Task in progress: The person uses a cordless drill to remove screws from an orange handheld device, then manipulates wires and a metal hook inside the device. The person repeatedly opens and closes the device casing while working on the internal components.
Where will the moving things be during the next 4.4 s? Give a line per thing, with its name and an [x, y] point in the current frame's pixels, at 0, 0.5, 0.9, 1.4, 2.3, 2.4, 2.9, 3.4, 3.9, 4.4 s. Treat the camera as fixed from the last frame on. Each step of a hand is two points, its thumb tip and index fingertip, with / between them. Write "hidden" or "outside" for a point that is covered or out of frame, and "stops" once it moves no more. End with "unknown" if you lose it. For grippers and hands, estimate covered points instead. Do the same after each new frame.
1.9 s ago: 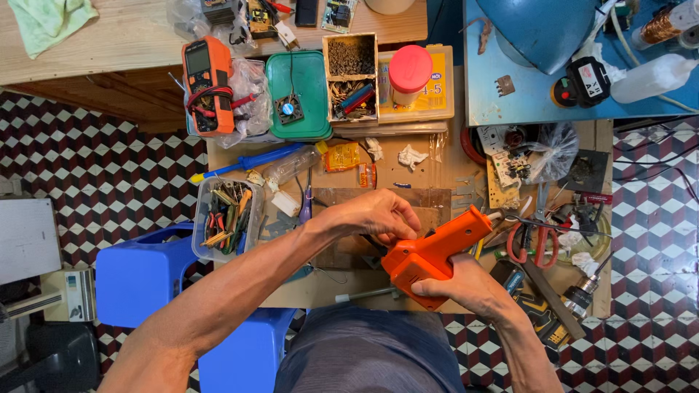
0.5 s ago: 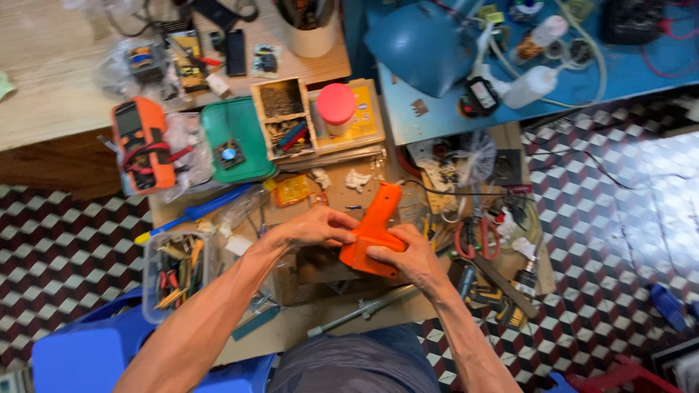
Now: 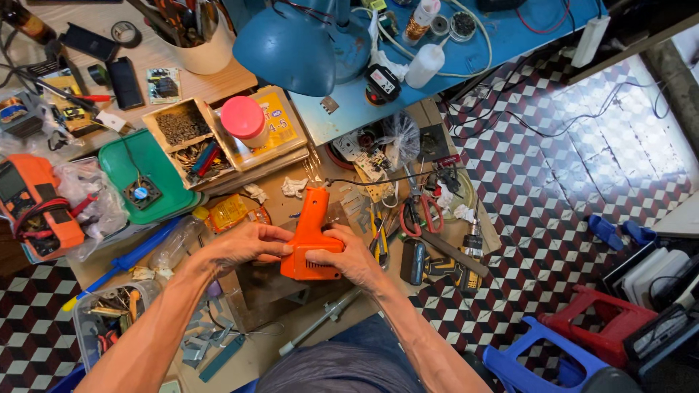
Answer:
orange soldering gun: [311, 240] [313, 242] [310, 241] [313, 238] [310, 247] [310, 248] [311, 250] stops
yellow and black cordless drill: [451, 267] [451, 267] [451, 267] [451, 267] [451, 267] [451, 267] [453, 270] [518, 296] [458, 275] [374, 283]
long flat rusty metal file: [454, 253] [454, 253] [454, 253] [456, 250] [409, 263] [381, 270] [349, 299] stops
left hand: [288, 249]/[297, 242] [294, 267]/[299, 247] [302, 266]/[295, 245] [303, 261]/[297, 242] [300, 274]/[294, 251] [302, 274]/[295, 252] [302, 278]/[295, 255] [306, 279]/[301, 260] [308, 285]/[302, 263] [309, 285]/[304, 264]
right hand: [313, 257]/[320, 240] [312, 258]/[316, 243] [305, 255]/[313, 236] [473, 263]/[498, 257] [431, 271]/[430, 274] [394, 287]/[392, 287] [448, 256]/[439, 261] [485, 282]/[487, 283] [437, 286]/[450, 260] [383, 315]/[382, 276]

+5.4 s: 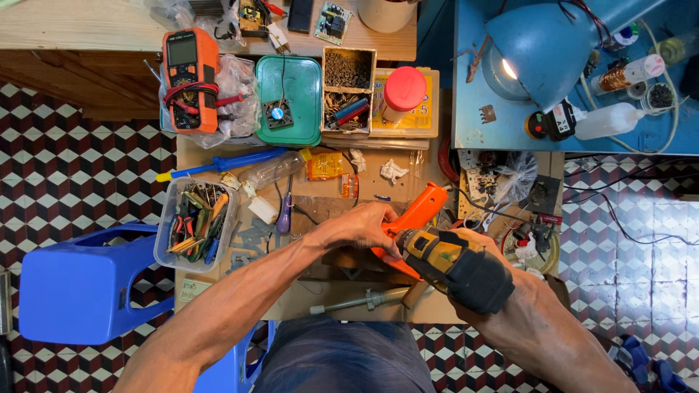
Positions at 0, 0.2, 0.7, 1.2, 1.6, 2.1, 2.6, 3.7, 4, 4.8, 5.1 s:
orange soldering gun: [412, 222] [411, 221] [412, 220] [412, 219] [411, 218] [413, 220] [415, 226] [407, 240] [404, 249] [406, 238] [407, 235]
yellow and black cordless drill: [457, 269] [451, 269] [447, 269] [440, 268] [432, 271] [431, 283] [571, 372] outside outside outside outside
left hand: [393, 255]/[391, 228] [393, 254]/[392, 228] [393, 254]/[394, 229] [393, 252]/[396, 228] [393, 253]/[397, 228] [396, 256]/[392, 235] [400, 246]/[392, 228] [389, 257]/[394, 240] [383, 263]/[381, 248] [360, 252]/[356, 236] [362, 245]/[358, 241]
right hand: [454, 290]/[456, 267] [453, 291]/[454, 261] [456, 291]/[454, 250] [459, 291]/[451, 238] [456, 289]/[443, 227] [449, 296]/[442, 225] [530, 363]/[544, 334] [521, 353]/[525, 307] [513, 348]/[503, 310] [505, 337]/[492, 294] [499, 340]/[483, 304]

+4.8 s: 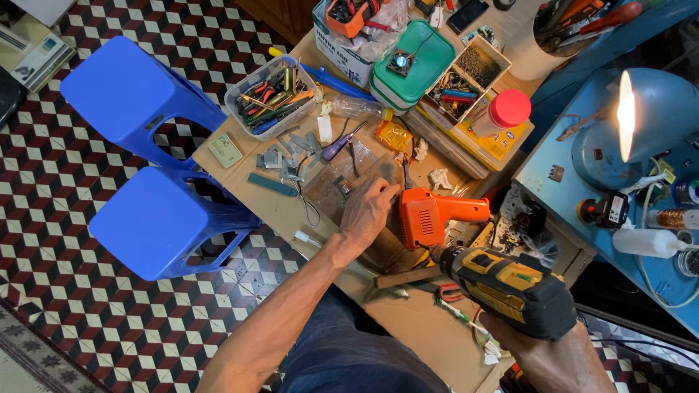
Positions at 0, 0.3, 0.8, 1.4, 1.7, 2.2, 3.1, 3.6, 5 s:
orange soldering gun: [433, 215] [436, 213] [438, 209] [436, 208] [427, 217] [426, 216] [423, 214] [423, 213] [419, 209]
yellow and black cordless drill: [508, 290] [508, 282] [504, 258] [498, 254] [493, 261] [485, 250] [485, 236] stops
left hand: [388, 202]/[396, 186] [394, 197]/[394, 192] [397, 232]/[402, 234] [396, 230]/[400, 230] [384, 231]/[390, 231] [390, 232]/[393, 230] [390, 235]/[395, 233] [391, 232]/[394, 225] [391, 235]/[395, 217]
right hand: [481, 314]/[490, 279] [477, 308]/[482, 274] [485, 294]/[482, 261] [485, 289]/[484, 257] [487, 299]/[484, 273] [480, 286]/[475, 265] [487, 273]/[484, 264] [488, 275]/[483, 264] [483, 278]/[479, 261]

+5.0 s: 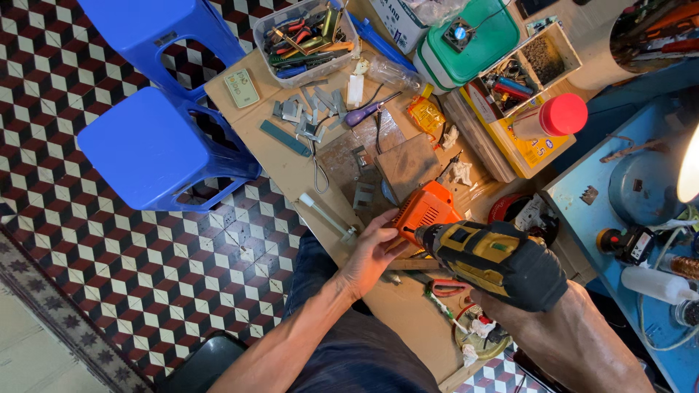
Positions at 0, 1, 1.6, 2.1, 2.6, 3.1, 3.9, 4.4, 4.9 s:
orange soldering gun: [427, 212] [419, 226] [396, 210] [433, 203] [496, 201] [540, 186] [560, 163] [554, 156] [622, 158]
yellow and black cordless drill: [497, 263] [502, 314] [480, 337] [439, 305] [459, 297] [466, 278] [481, 272] [481, 266] [481, 266]
left hand: [391, 231]/[398, 213] [413, 252]/[396, 210] [391, 242]/[387, 179] [418, 226]/[450, 182] [467, 222]/[536, 196] [502, 209]/[595, 187] [523, 185]/[616, 157] [521, 177]/[613, 146] [565, 215]/outside
right hand: [478, 307]/[478, 287] [469, 337]/[486, 295] [449, 349]/[454, 314] [440, 310]/[422, 289] [464, 306]/[448, 288] [472, 289]/[457, 271] [483, 272]/[470, 264] [482, 271]/[470, 245] [497, 273]/[473, 236]

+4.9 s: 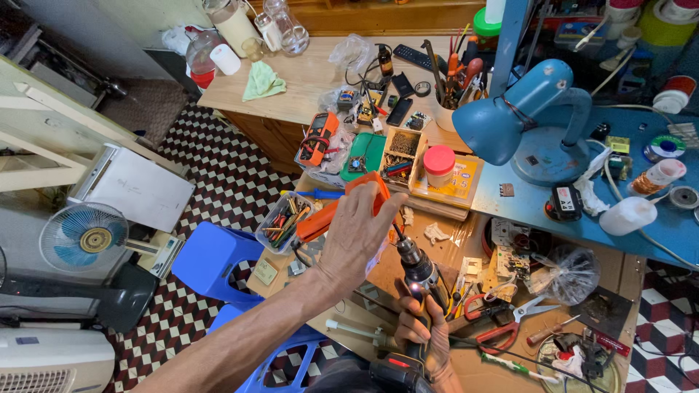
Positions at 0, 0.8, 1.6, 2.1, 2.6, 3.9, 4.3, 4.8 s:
orange soldering gun: [352, 204] [359, 210] [357, 218] [359, 234] [359, 249] [355, 250] [357, 260] [361, 252]
yellow and black cordless drill: [418, 300] [424, 301] [424, 302] [441, 307] [457, 316] [445, 314] stops
left hand: [379, 238]/[400, 193] [383, 244]/[401, 196] [372, 235]/[386, 193] [369, 241]/[367, 210] [368, 260]/[355, 229] [365, 254]/[345, 229] [346, 242]/[349, 235] [379, 273]/[354, 251]
right hand: [433, 298]/[399, 283] [434, 299]/[404, 284] [430, 296]/[412, 288] [444, 300]/[425, 299] [448, 315]/[424, 319] [442, 314]/[424, 315] [449, 315]/[434, 312] [447, 312]/[433, 310]

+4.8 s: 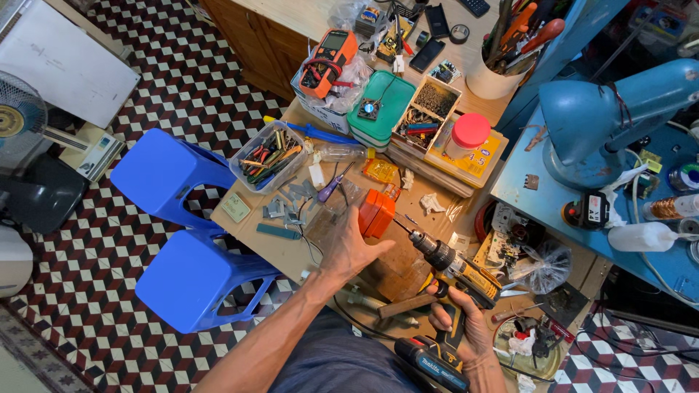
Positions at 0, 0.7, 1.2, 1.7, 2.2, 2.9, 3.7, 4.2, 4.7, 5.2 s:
orange soldering gun: [375, 215] [383, 207] [383, 194] [421, 225] [440, 232] [403, 226] [469, 211] [475, 214] [486, 219] [494, 227]
yellow and black cordless drill: [457, 289] [459, 289] [471, 279] [456, 292] [450, 303] [420, 312] [439, 315] [439, 314] [441, 318] [445, 324]
left hand: [392, 242]/[365, 212] [393, 222]/[373, 182] [395, 215]/[375, 191] [432, 264]/[452, 202] [446, 285]/[499, 233] [412, 270]/[449, 228] [472, 260]/[516, 236] [478, 268]/[518, 250] [480, 269]/[527, 264] [487, 281]/[532, 272]
right hand: [454, 289]/[437, 284] [461, 288]/[438, 277] [471, 288]/[456, 269] [463, 307]/[435, 280] [462, 313]/[429, 285] [420, 301]/[403, 306] [441, 290]/[429, 294] [443, 284]/[433, 291] [445, 284]/[437, 292] [447, 292]/[439, 298]

